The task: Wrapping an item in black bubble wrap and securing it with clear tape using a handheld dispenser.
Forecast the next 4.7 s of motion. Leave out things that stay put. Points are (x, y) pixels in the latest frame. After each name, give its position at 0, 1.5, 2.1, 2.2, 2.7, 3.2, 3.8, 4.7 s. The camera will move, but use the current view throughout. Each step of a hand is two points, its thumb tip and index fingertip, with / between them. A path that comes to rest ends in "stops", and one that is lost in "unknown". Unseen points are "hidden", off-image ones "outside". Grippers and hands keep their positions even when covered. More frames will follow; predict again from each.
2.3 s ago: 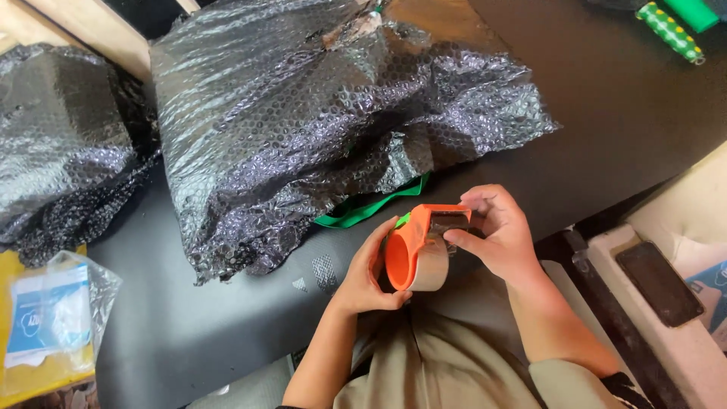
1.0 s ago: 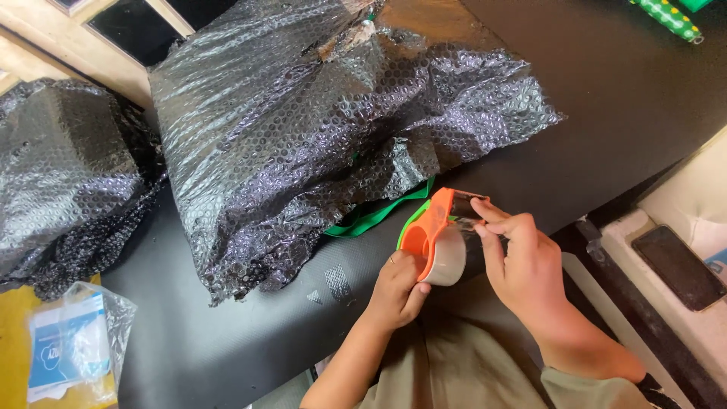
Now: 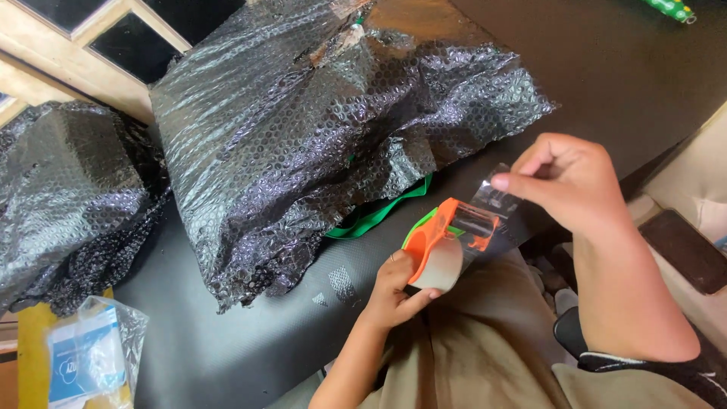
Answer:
orange tape dispenser with tape roll: (445, 247) (447, 251) (447, 251) (447, 252) (443, 259) (446, 258) (449, 253) (465, 267)
strip of clear tape: (495, 193) (637, 185) (628, 181) (630, 180) (634, 173) stops
left hand: (436, 290)/(415, 287) (438, 294)/(424, 291) (441, 294)/(418, 293) (441, 294)/(416, 293) (449, 303)/(430, 297) (454, 301)/(434, 296) (463, 295)/(434, 294) (470, 314)/(435, 303)
right hand: (497, 180)/(522, 181) (644, 179)/(645, 181) (611, 174)/(661, 141) (615, 172)/(665, 142) (472, 246)/(482, 225) (490, 242)/(495, 243) (490, 291)/(514, 266) (571, 253)/(612, 249)

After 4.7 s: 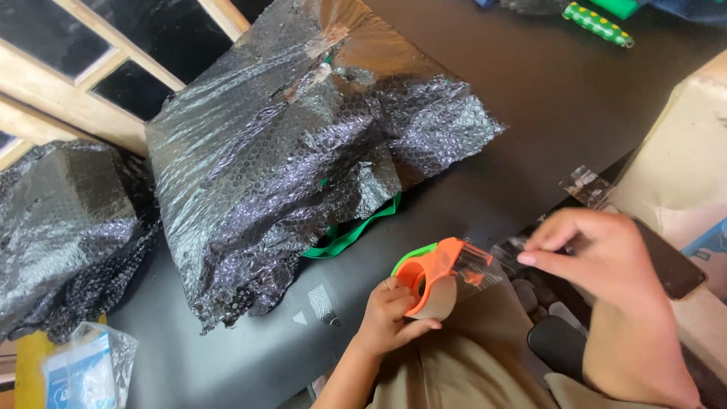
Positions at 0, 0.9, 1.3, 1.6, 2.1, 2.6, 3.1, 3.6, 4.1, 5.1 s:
orange tape dispenser with tape roll: (435, 279) (436, 281) (410, 276) (400, 268) (401, 273) (407, 276) stops
strip of clear tape: (507, 254) (472, 236) (472, 237) (521, 217) (580, 208) (553, 213) (553, 210) (557, 212) (549, 209) (549, 209)
left hand: (439, 326)/(409, 316) (441, 324)/(424, 317) (423, 320)/(404, 318) (405, 311)/(392, 316) (406, 315)/(391, 320) (412, 319)/(399, 322) (411, 318)/(395, 324) (410, 320)/(391, 324) (418, 319)/(399, 321) (426, 318)/(397, 322)
right hand: (524, 261)/(559, 256) (462, 232)/(482, 233) (466, 223)/(489, 226) (530, 216)/(544, 207) (593, 204)/(604, 192) (555, 211)/(557, 200) (559, 199)/(565, 180) (556, 188)/(592, 169) (439, 264)/(457, 236) (445, 274)/(458, 276)

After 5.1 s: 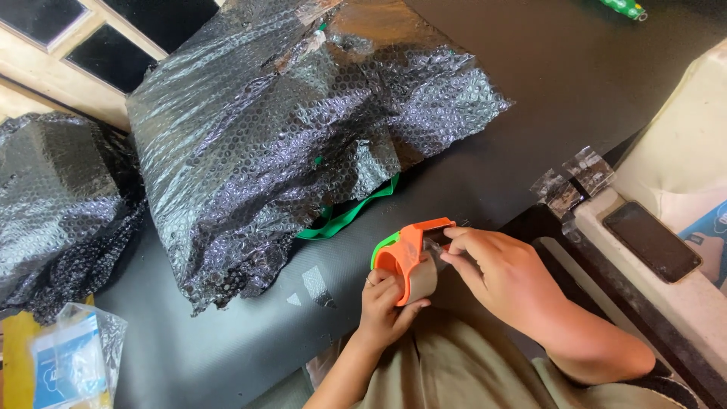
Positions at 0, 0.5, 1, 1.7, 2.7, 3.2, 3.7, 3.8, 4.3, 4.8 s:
orange tape dispenser with tape roll: (409, 260) (413, 261) (411, 261) (416, 254) (425, 263) (425, 262) (422, 262) (422, 262) (422, 264) (410, 263)
strip of clear tape: hidden hidden hidden (470, 264) (465, 223) (460, 220) (467, 216) (472, 218) (456, 221) (475, 222)
left hand: (427, 300)/(397, 304) (434, 304)/(404, 302) (427, 298)/(400, 303) (429, 299)/(393, 297) (432, 308)/(399, 302) (434, 305)/(412, 302) (424, 303)/(404, 300) (424, 304)/(405, 299) (424, 307)/(406, 300) (402, 307)/(391, 302)
right hand: (450, 256)/(463, 257) (449, 268)/(467, 268) (435, 269)/(463, 268) (494, 261)/(524, 272) (448, 210)/(470, 211) (443, 214)/(462, 213) (450, 200)/(470, 204) (452, 201)/(474, 205) (437, 215)/(466, 212) (477, 207)/(483, 198)

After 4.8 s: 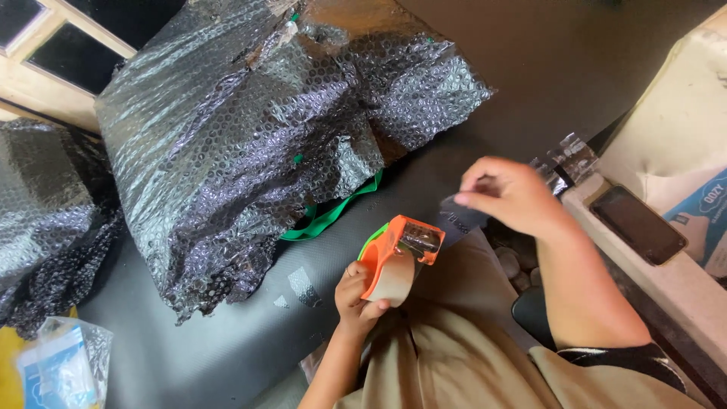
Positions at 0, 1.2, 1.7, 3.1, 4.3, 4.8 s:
strip of clear tape: (460, 215) (505, 203) stops
strip of clear tape: hidden hidden hidden (450, 268) (443, 204) (442, 209)
left hand: (389, 305)/(379, 299) (390, 303)/(369, 300) (397, 299)/(379, 296) (419, 301)/(379, 296) (383, 298)/(358, 293) (389, 294)/(364, 293)
right hand: (461, 199)/(466, 190) (518, 185)/(535, 172) (424, 235)/(429, 219) (478, 268)/(516, 277) (453, 189)/(474, 194) (434, 198)/(453, 201)

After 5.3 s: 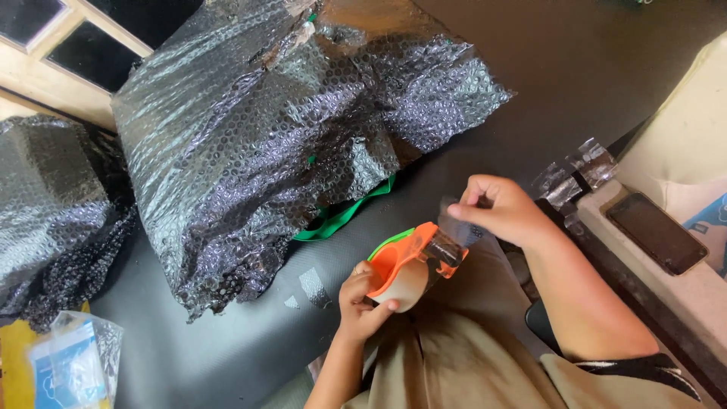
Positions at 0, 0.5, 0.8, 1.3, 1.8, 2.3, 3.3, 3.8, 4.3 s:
orange tape dispenser with tape roll: (409, 267) (410, 266) (410, 264) (373, 271) (352, 276) (315, 272) stops
strip of clear tape: (458, 220) (461, 220) (452, 224) (425, 223) (391, 228) (387, 218) (481, 261) (486, 244) (484, 240)
left hand: (395, 303)/(372, 302) (397, 306)/(372, 302) (396, 304)/(376, 300) (372, 310)/(345, 313) (357, 308)/(338, 323) (308, 315)/(300, 324) (310, 308)/(299, 321) stops
right hand: (452, 210)/(474, 212) (451, 206)/(484, 209) (438, 215)/(469, 217) (413, 210)/(452, 213) (379, 217)/(415, 220) (383, 219)/(410, 221) (484, 250)/(492, 245) (489, 239)/(496, 230) (484, 233)/(502, 216)

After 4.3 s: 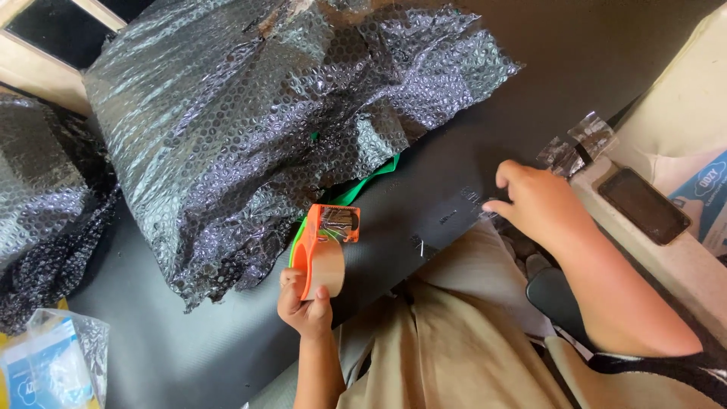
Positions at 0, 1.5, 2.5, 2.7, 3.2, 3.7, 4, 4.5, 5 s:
orange tape dispenser with tape roll: (324, 251) (360, 262) (376, 262) (372, 261) (369, 265) (367, 257) (363, 256) (364, 258) (362, 264)
strip of clear tape: hidden hidden (423, 276) (442, 259) (420, 207) (400, 277) (395, 252) (390, 197) (384, 208)
left hand: (322, 288)/(306, 302) (382, 298)/(361, 298) (385, 313)/(347, 307) (374, 303)/(347, 300) (362, 309)/(349, 307) (362, 301)/(361, 292) (358, 302)/(360, 300) (359, 306)/(357, 308) (360, 310)/(353, 311)
right hand: (490, 207)/(508, 190) (401, 240)/(405, 238) (447, 265)/(482, 264) (470, 244)/(507, 241) (415, 196)/(440, 189) (412, 299)/(454, 291) (398, 236)/(428, 222) (378, 179)/(403, 172) (374, 206)/(392, 202)

